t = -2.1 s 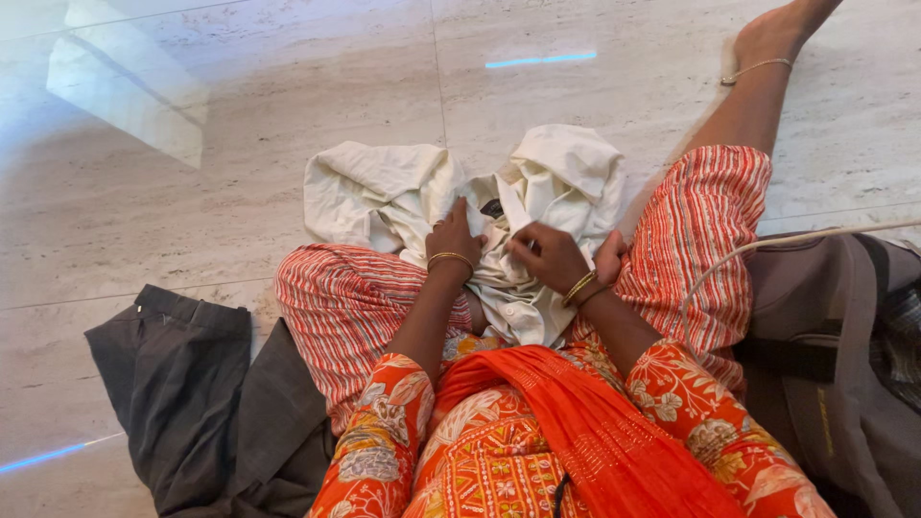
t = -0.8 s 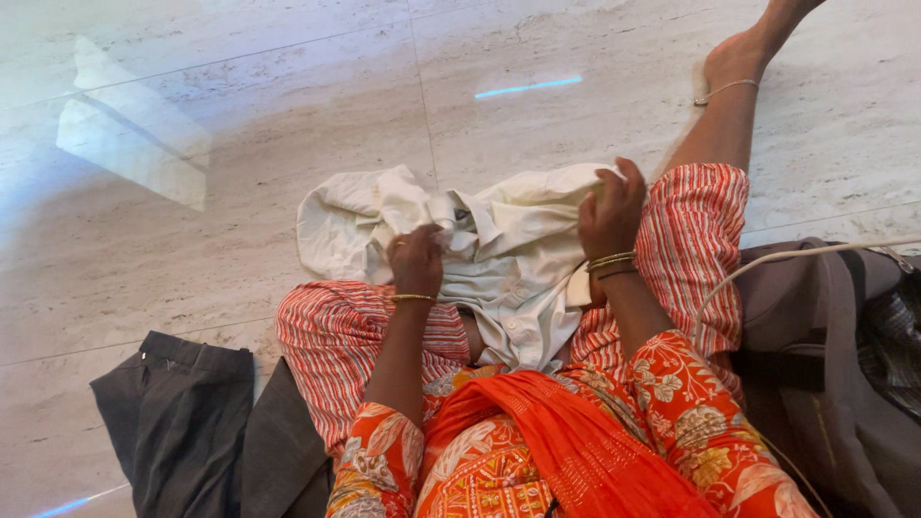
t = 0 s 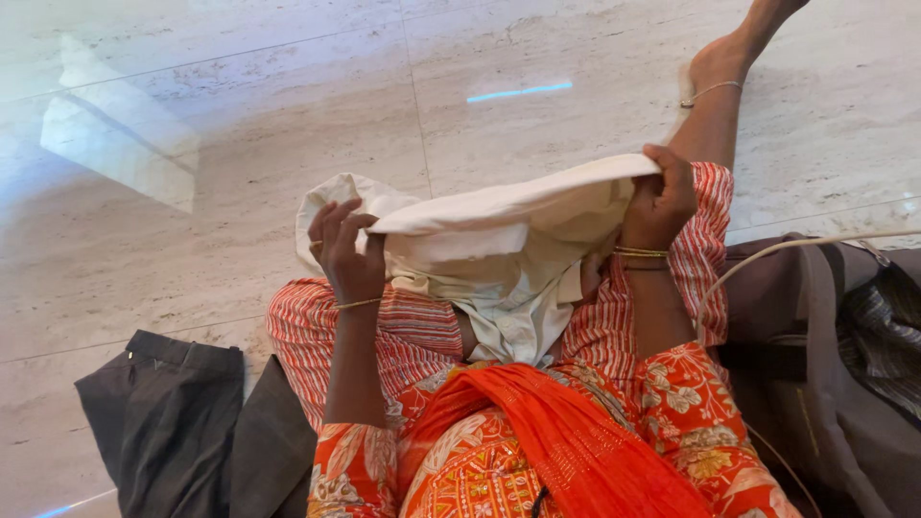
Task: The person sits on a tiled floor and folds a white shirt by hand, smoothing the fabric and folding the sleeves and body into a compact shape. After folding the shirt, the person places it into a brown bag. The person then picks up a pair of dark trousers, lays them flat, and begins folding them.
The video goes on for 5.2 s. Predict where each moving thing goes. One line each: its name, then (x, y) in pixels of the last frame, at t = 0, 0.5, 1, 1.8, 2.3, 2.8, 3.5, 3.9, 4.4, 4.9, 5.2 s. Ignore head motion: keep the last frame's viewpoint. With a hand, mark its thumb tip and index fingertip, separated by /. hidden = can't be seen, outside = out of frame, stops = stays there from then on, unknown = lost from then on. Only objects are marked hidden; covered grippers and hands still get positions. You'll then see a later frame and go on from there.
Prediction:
white shirt: (492, 242) (481, 272) (493, 294) (410, 45) (447, 134) (479, 160) (481, 140) (503, 144) (496, 140) (339, 163) (352, 162)
left hand: (380, 227)/(371, 221) (417, 227)/(405, 223) (493, 303)/(489, 271) (253, 72)/(242, 51) (402, 247)/(394, 247) (475, 280)/(470, 274) (429, 264)/(409, 259) (462, 241)/(462, 228) (370, 212)/(347, 195) (241, 279)/(220, 292) (290, 253)/(266, 254)
right hand: (649, 159)/(653, 146) (565, 220)/(568, 210) (514, 300)/(513, 279) (609, 13)/(636, 8) (598, 195)/(597, 186) (641, 176)/(670, 159) (586, 226)/(579, 195) (555, 229)/(575, 202) (561, 211)/(610, 175) (437, 171)/(433, 137) (518, 237)/(518, 178)

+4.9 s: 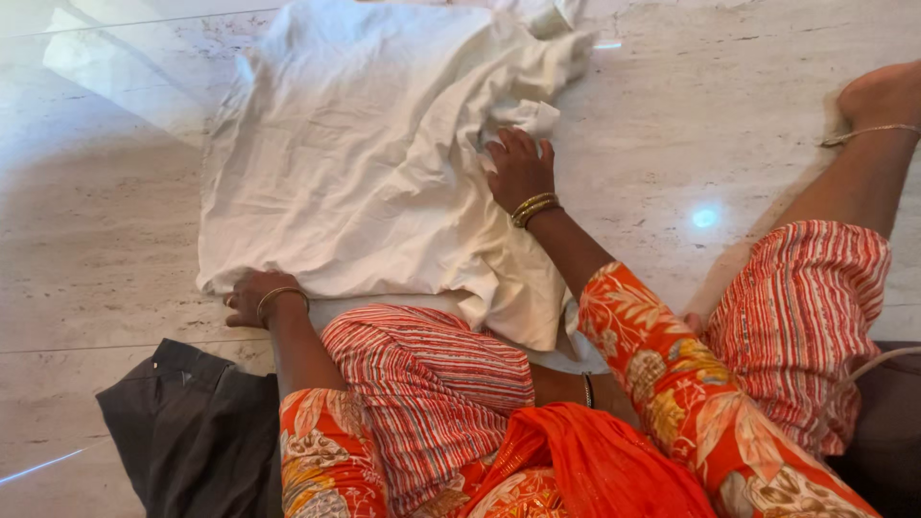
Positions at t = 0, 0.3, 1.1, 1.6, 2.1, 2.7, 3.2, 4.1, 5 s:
white shirt: (386, 161) (400, 162) (451, 144) (433, 153) (454, 155) (479, 149) (486, 150) (479, 164) (478, 166)
left hand: (273, 270)/(250, 281) (325, 248)/(300, 246) (358, 291)/(346, 282) (344, 225)/(333, 212) (360, 223)/(327, 212) (364, 219)/(341, 206) (382, 249)/(360, 245) (401, 302)/(384, 281) (387, 290)/(387, 282)
right hand: (487, 179)/(487, 144) (565, 259)/(572, 197) (627, 273)/(634, 265) (624, 167)/(638, 162) (648, 64)/(653, 68) (689, 101)/(715, 68) (658, 224)/(677, 196) (745, 221)/(761, 209) (653, 290)/(659, 275)

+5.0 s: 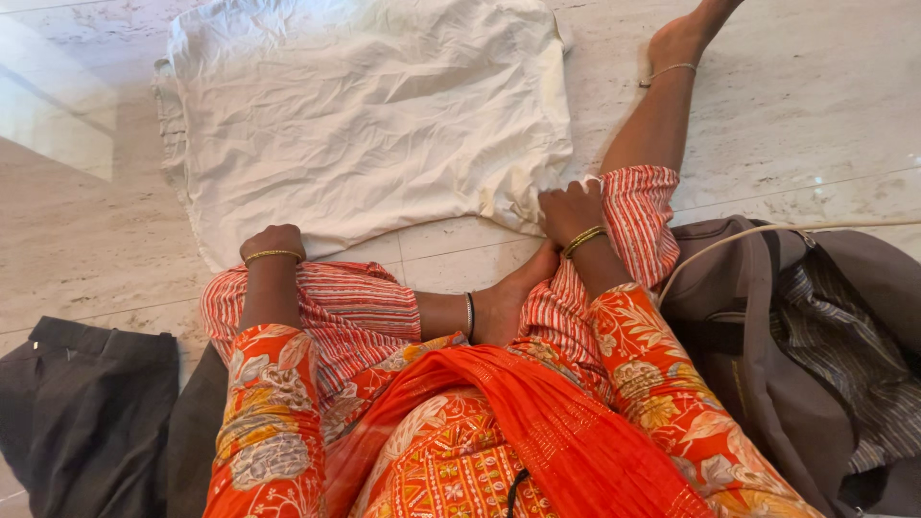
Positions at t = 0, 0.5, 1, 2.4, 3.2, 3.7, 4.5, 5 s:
white shirt: (371, 112) (372, 124) (372, 124) (357, 117) (357, 142) (387, 124) (389, 120) (380, 115)
left hand: (292, 251)/(291, 245) (285, 228)/(282, 226) (277, 237)/(276, 237) (247, 194)/(197, 179) (280, 175)/(248, 151) (292, 177)/(257, 149) (305, 198)/(271, 174) (289, 250)/(257, 244)
right hand: (542, 217)/(546, 204) (510, 213)/(539, 224) (528, 186)/(541, 179) (555, 178)/(566, 172) (512, 81)/(533, 57) (531, 71)/(551, 46) (575, 151)/(576, 129) (537, 198)/(545, 197)

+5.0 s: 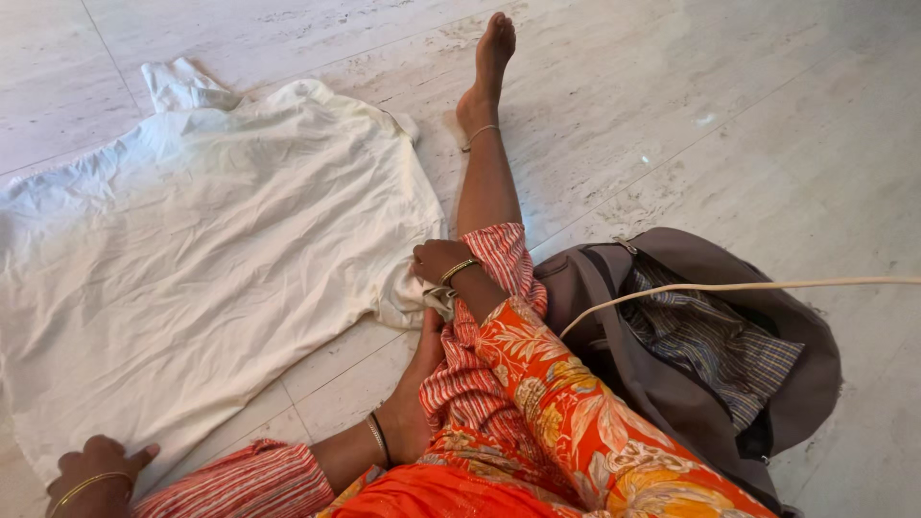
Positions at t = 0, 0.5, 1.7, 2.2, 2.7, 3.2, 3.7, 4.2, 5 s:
white shirt: (216, 252) (217, 269) (212, 261) (217, 266) (200, 271) (224, 259) (230, 261) (220, 265) (210, 248)
left hand: (162, 439)/(115, 453) (448, 323)/(476, 301) (426, 301)/(507, 322) (422, 300)/(508, 323) (296, 357)/(338, 341) (16, 442)/(33, 450) (78, 458)/(76, 463) (77, 464)/(76, 470) (90, 465)/(98, 471)
right hand: (414, 268)/(422, 262) (416, 274)/(424, 263) (420, 269)/(424, 262) (420, 267)/(425, 260) (417, 265)/(422, 258) (414, 253)/(426, 242) (431, 242)/(431, 238) (404, 228)/(403, 215) (189, 316)/(165, 309)

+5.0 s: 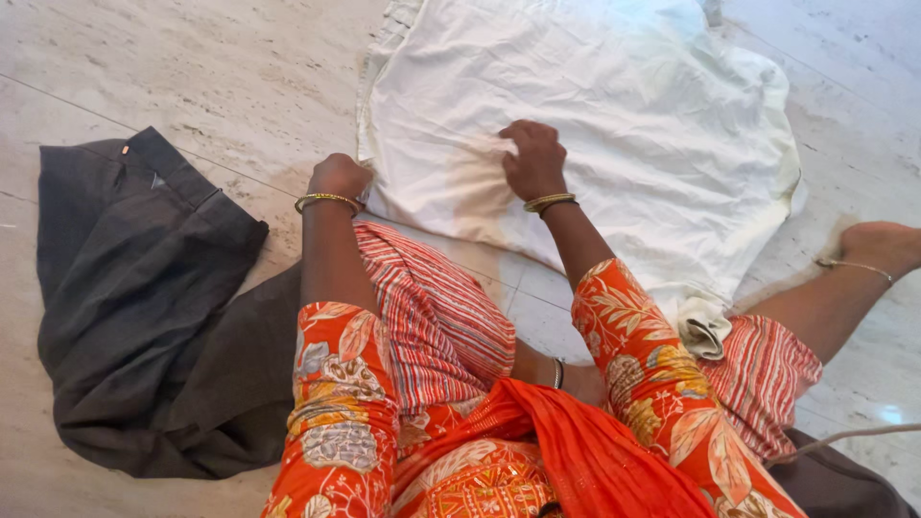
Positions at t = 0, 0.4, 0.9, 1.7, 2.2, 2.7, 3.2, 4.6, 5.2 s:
white shirt: (583, 137) (583, 136) (565, 114) (577, 127) (574, 129) (571, 141) (560, 138) (567, 139) (570, 139)
left hand: (363, 172)/(357, 179) (376, 173)/(367, 182) (377, 184)/(367, 191) (375, 188)/(365, 191) (329, 174)/(325, 176) (336, 155)/(323, 146) (366, 191)/(353, 176) (352, 202)/(314, 190) (352, 163)/(329, 124)
right hand: (508, 158)/(502, 137) (450, 121)/(443, 87) (421, 64)/(414, 50) (452, 193)/(443, 179) (728, 275)/(739, 268) (742, 270)/(752, 263) (747, 283)/(767, 271) (698, 308)/(703, 297) (696, 307)/(695, 288)

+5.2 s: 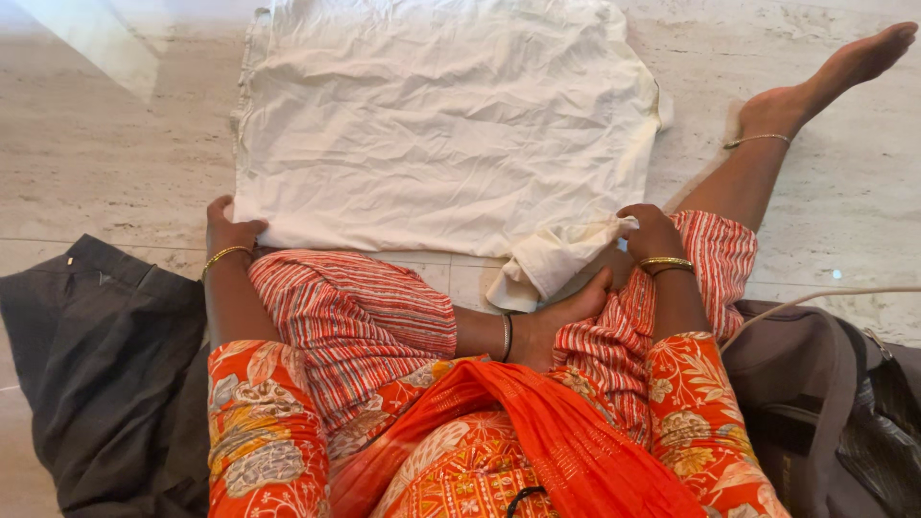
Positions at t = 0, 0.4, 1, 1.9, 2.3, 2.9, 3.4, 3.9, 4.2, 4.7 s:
white shirt: (443, 127) (445, 120) (445, 117) (455, 124) (458, 129) (467, 146) (480, 147) (482, 156) (477, 148) (486, 146)
left hand: (265, 223)/(233, 197) (261, 224)/(268, 214) (207, 166)/(232, 173) (288, 215)/(252, 188) (282, 201)/(270, 191) (400, 222)/(394, 212) (421, 238)/(414, 215) (546, 141)/(545, 127) (592, 120)/(588, 105) (593, 145)/(595, 136)
right hand: (626, 231)/(620, 214) (639, 221)/(625, 207) (641, 180)/(633, 175) (639, 232)/(641, 209) (624, 196)/(635, 179) (635, 184)/(648, 173) (617, 207)/(629, 196) (574, 238)/(577, 208) (565, 233)/(569, 206) (561, 238)/(565, 213)

